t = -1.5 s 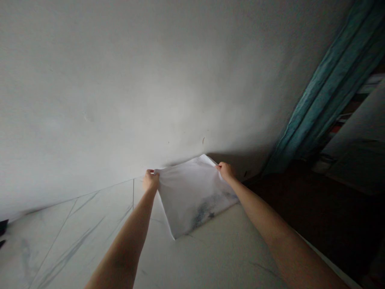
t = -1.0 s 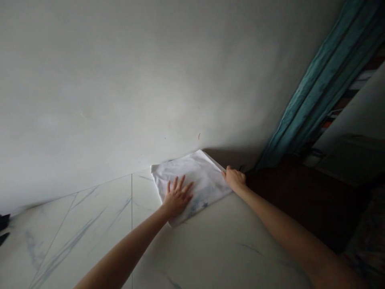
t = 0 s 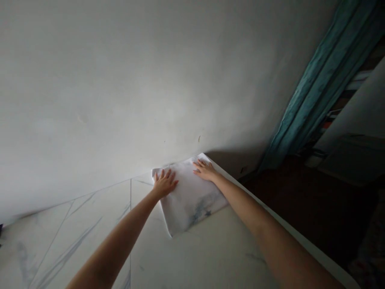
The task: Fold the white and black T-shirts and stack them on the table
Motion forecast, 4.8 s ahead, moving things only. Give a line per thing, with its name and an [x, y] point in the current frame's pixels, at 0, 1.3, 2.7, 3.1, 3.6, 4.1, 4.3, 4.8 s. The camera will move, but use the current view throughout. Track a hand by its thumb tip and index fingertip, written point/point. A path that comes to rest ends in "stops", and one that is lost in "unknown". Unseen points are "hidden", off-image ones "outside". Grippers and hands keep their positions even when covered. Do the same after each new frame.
folded white T-shirt: [189, 193] [205, 184] stops
left hand: [178, 181]/[176, 172] [18, 244]/[31, 235] outside outside/[0, 267] outside outside outside unknown
right hand: [193, 170]/[193, 162] [160, 204]/[160, 194] outside [18, 243]/[16, 240] [117, 183]/[125, 182] [147, 180]/[144, 179] [143, 180]/[141, 179] [156, 177]/[158, 176]

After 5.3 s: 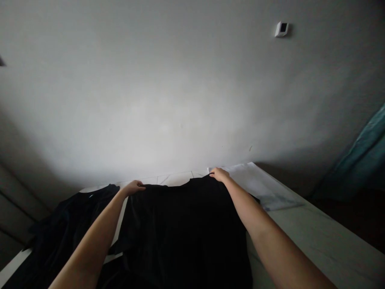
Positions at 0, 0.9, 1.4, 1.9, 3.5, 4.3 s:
black T-shirt with striped inner collar: [183, 237] [175, 238] [174, 243] [172, 243] [179, 233] [178, 227]
left hand: [148, 189]/[143, 190] [164, 207]/[168, 197] [147, 233]/[136, 231] [119, 272]/[126, 260] [142, 258]/[148, 258] [145, 188]/[145, 183]
right hand: [208, 175]/[211, 176] [193, 193]/[192, 184] [205, 215]/[203, 206] [225, 210]/[226, 206] [194, 218]/[194, 209] [192, 174]/[191, 174]

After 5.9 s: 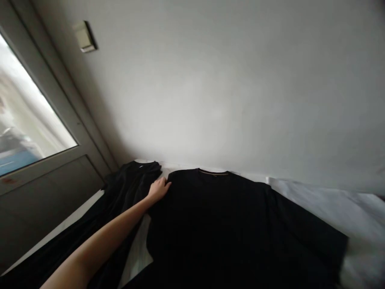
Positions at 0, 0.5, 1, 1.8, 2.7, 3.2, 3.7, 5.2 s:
black T-shirt with striped inner collar: [220, 241] [220, 240] [212, 240] [206, 271] [207, 235] [210, 239] [208, 245] [202, 245]
left hand: [169, 183]/[166, 184] [164, 185]/[164, 182] [150, 177]/[148, 174] [146, 186]/[146, 183] [183, 168]/[181, 167] [192, 172]/[191, 167] [169, 181]/[171, 172] [180, 186]/[181, 177]

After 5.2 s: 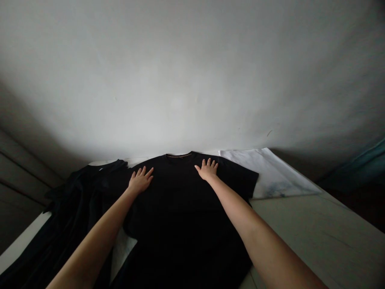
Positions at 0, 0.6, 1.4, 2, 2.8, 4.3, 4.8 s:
black T-shirt with striped inner collar: [182, 217] [180, 219] [181, 205] [182, 198] [183, 194] [186, 197] [185, 250]
left hand: [154, 177]/[153, 168] [158, 235]/[164, 215] [187, 280]/[181, 244] [168, 279]/[175, 274] [138, 199]/[137, 197] [132, 198]/[131, 194] unknown
right hand: [193, 167]/[200, 160] [205, 209]/[202, 197] [211, 209]/[206, 205] [215, 189]/[216, 190] [224, 173]/[224, 176] [268, 214]/[259, 200] outside

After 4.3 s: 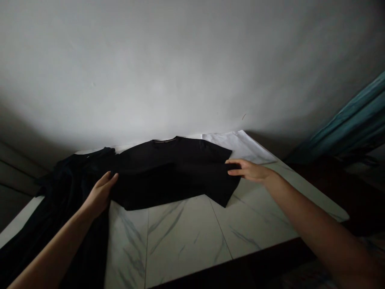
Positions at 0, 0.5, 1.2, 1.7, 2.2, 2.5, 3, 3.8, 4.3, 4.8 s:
black T-shirt with striped inner collar: [171, 175] [172, 212] [175, 212] [174, 199] stops
right hand: [226, 174]/[224, 167] outside/[258, 263] [172, 188]/[167, 175] [172, 186]/[171, 173] [190, 170]/[191, 161] [169, 153]/[167, 147] [182, 146]/[183, 140] [170, 146]/[173, 139] [175, 148]/[180, 143] [186, 166]/[190, 157]

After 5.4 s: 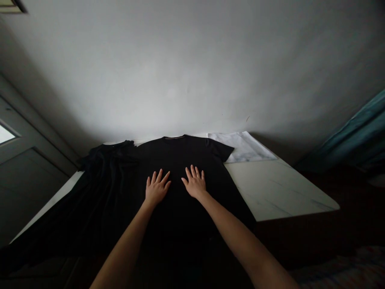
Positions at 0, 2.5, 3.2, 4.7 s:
left hand: [170, 183]/[169, 172] [161, 198]/[162, 184] [166, 164]/[165, 156] [140, 150]/[140, 145]
right hand: [182, 178]/[186, 168] [206, 192]/[209, 178] [182, 159]/[184, 153] [194, 143]/[196, 139]

